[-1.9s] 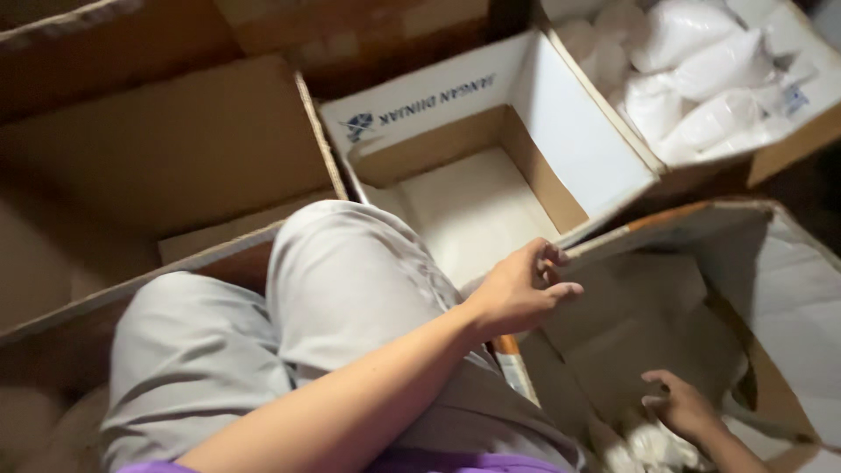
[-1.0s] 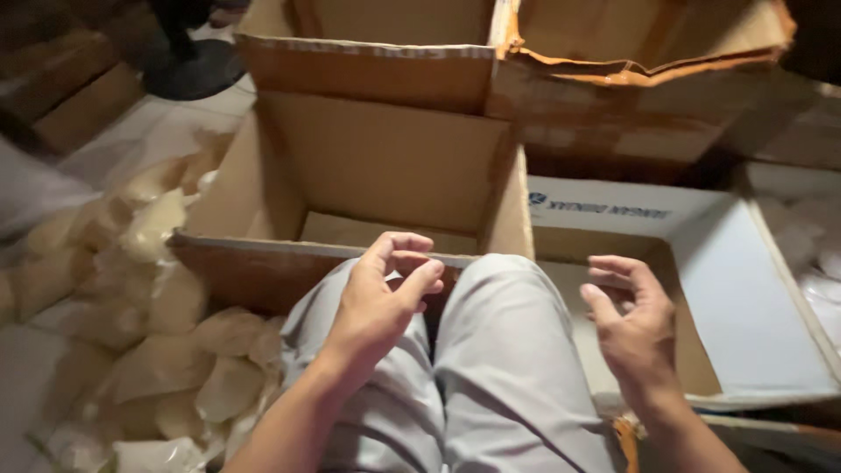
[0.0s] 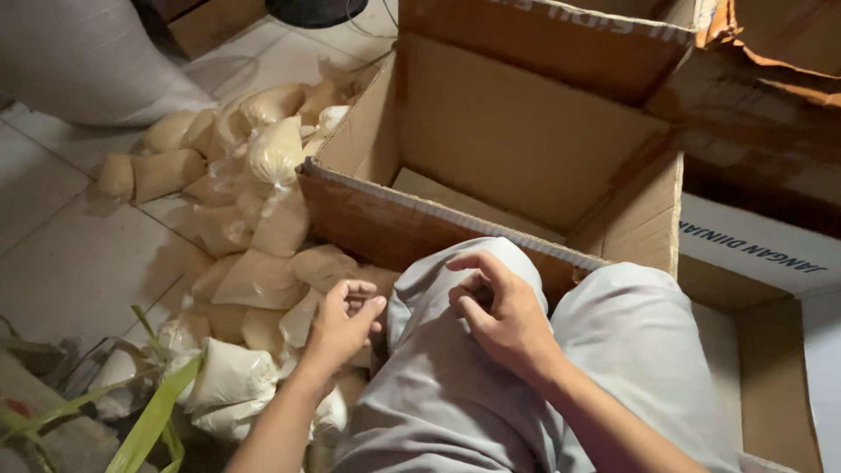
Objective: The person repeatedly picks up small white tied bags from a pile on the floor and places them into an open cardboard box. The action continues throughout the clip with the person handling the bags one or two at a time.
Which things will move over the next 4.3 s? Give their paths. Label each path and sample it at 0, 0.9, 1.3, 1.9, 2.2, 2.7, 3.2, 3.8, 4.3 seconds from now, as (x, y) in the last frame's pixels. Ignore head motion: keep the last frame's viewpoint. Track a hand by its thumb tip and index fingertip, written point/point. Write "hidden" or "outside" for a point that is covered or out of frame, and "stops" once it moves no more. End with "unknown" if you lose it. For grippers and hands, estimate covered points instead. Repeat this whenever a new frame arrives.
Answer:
small white tied bag: hidden (327, 366) (327, 366) (334, 392) (339, 399) (311, 357) (341, 297) (412, 266) (412, 261)
left hand: (381, 299)/(375, 291) (346, 384)/(311, 367) (358, 394)/(313, 371) (350, 427)/(326, 394) (356, 398)/(338, 381) (324, 346)/(325, 336) (353, 233)/(355, 258) (377, 298)/(367, 305) (375, 295)/(376, 298)
right hand: (458, 296)/(452, 270) (446, 293)/(444, 268) (434, 300)/(431, 268) (360, 336)/(352, 290) (358, 338)/(353, 295) (336, 369)/(330, 300) (343, 332)/(351, 251) (430, 256)/(419, 238) (431, 249)/(419, 234)

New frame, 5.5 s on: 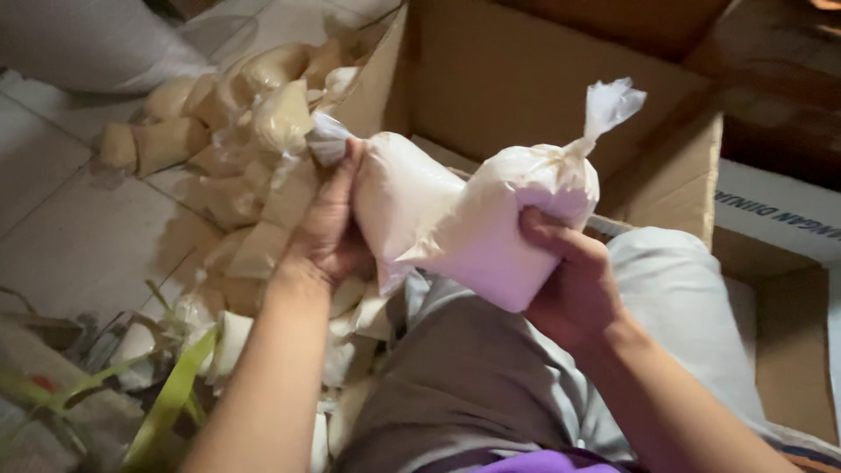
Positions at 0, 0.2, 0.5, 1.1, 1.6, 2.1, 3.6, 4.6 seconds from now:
small white tied bag: (506, 226) (577, 233) (713, 279) outside outside outside outside outside
small white tied bag: (403, 204) (526, 194) (747, 217) outside outside outside outside outside
left hand: (352, 144)/(398, 151) (467, 154)/(490, 145) (633, 187)/(641, 179) outside outside outside outside outside
right hand: (538, 221)/(505, 195) (616, 224)/(576, 191) (761, 272)/(713, 232) outside outside outside outside outside

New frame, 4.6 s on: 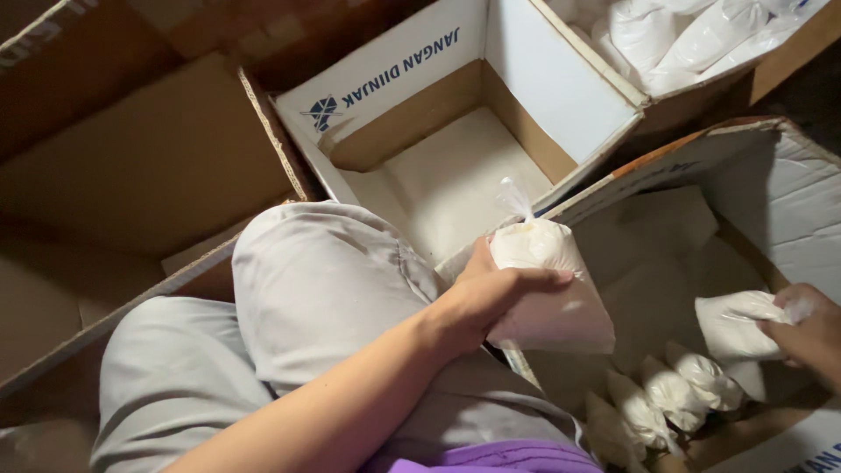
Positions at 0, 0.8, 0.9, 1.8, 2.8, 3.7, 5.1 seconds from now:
small white tied bag: (740, 328) (757, 364) (760, 365) hidden (751, 368) stops
small white tied bag: (549, 288) (563, 297) (564, 298) (583, 320) (745, 312) (771, 340) (773, 349)
left hand: (567, 277)/(545, 233) (584, 289)/(560, 245) (585, 291)/(555, 243) (603, 349)/(550, 251) (574, 331)/(549, 262) (569, 320)/(545, 262) (551, 371)/(560, 304)
right hand: (758, 318)/(776, 308) (737, 435)/(759, 387) (732, 427)/(753, 383) (637, 271)/(593, 257) (744, 314)/(757, 305) (745, 362)/(761, 350) (726, 377)/(754, 353)

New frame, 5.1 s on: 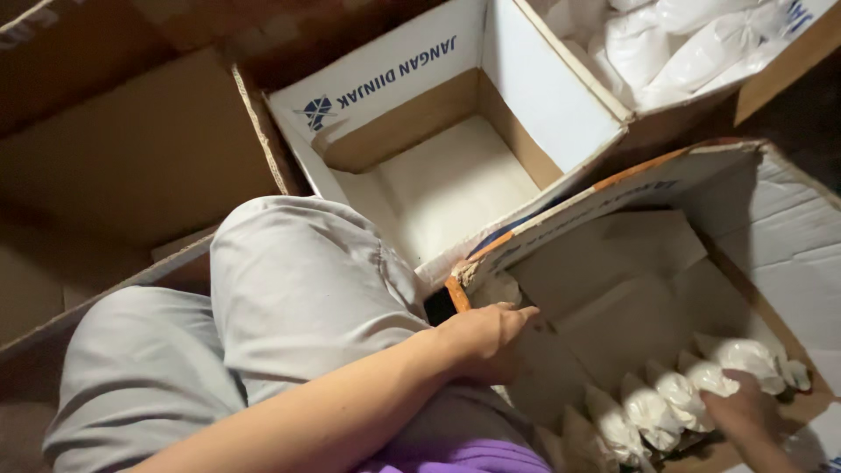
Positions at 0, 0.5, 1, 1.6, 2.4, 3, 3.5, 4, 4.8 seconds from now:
left hand: (521, 373)/(534, 308) (516, 371)/(520, 302) (503, 365)/(504, 301) (437, 347)/(450, 297) (342, 306)/(349, 277) (162, 326)/(173, 290) outside outside (203, 466)/outside
right hand: (700, 392)/(728, 370) (666, 405)/(697, 378) (652, 380)/(685, 346) (623, 348)/(647, 310) (571, 340)/(579, 300) (444, 259)/(446, 225) (149, 287)/(144, 244) (8, 422)/outside outside

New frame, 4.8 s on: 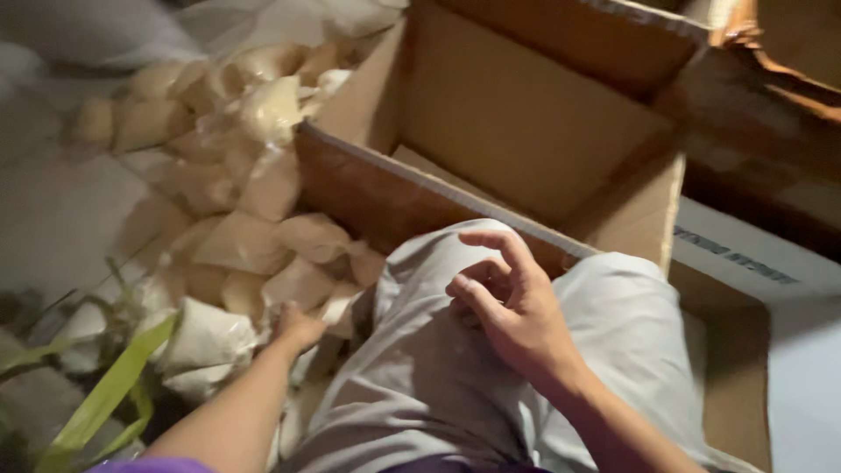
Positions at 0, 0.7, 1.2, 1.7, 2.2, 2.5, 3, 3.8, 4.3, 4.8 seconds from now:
white tied plastic bags: hidden hidden (300, 332) (306, 333) (305, 354) (300, 369) (316, 292) (325, 269) (333, 263) (332, 262)
left hand: (328, 321)/(289, 298) (328, 353)/(295, 314) (313, 363)/(275, 323) (310, 363)/(289, 339) (304, 363)/(301, 355) (299, 357)/(286, 352) (302, 269)/(287, 275) (205, 254)/(225, 264) (337, 395)/(333, 400) (339, 423)/(337, 429)
right hand: (461, 284)/(464, 245) (414, 287)/(422, 241) (413, 285)/(413, 239) (392, 276)/(392, 227) (348, 287)/(354, 242) (326, 292)/(334, 261) (300, 281)/(321, 262) (341, 256)/(329, 262) (349, 242)/(336, 248) (349, 241)/(336, 247)

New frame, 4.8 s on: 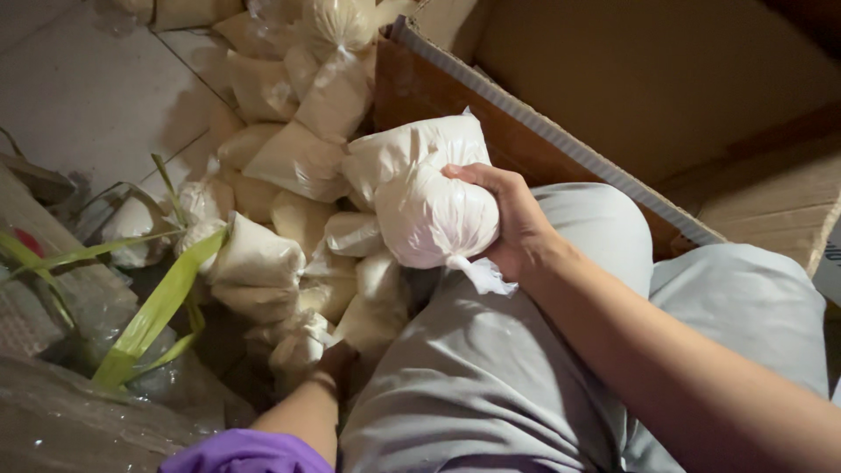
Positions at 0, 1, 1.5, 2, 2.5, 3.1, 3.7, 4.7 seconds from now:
white tied plastic bags: (424, 193) (431, 190) (441, 191) (526, 182) (770, 233) outside outside outside
small white tied bag: (369, 328) (368, 339) (370, 344) (456, 218) (623, 178) (764, 235) outside outside
left hand: (369, 349)/(365, 354) (361, 343)/(365, 351) (353, 320)/(346, 324) (373, 184)/(355, 205) (520, 102)/(501, 131) (670, 127)/(627, 159) outside outside
right hand: (454, 172)/(432, 176) (455, 169)/(432, 174) (469, 170)/(444, 173) (577, 174)/(553, 133) outside/(797, 210) outside outside outside

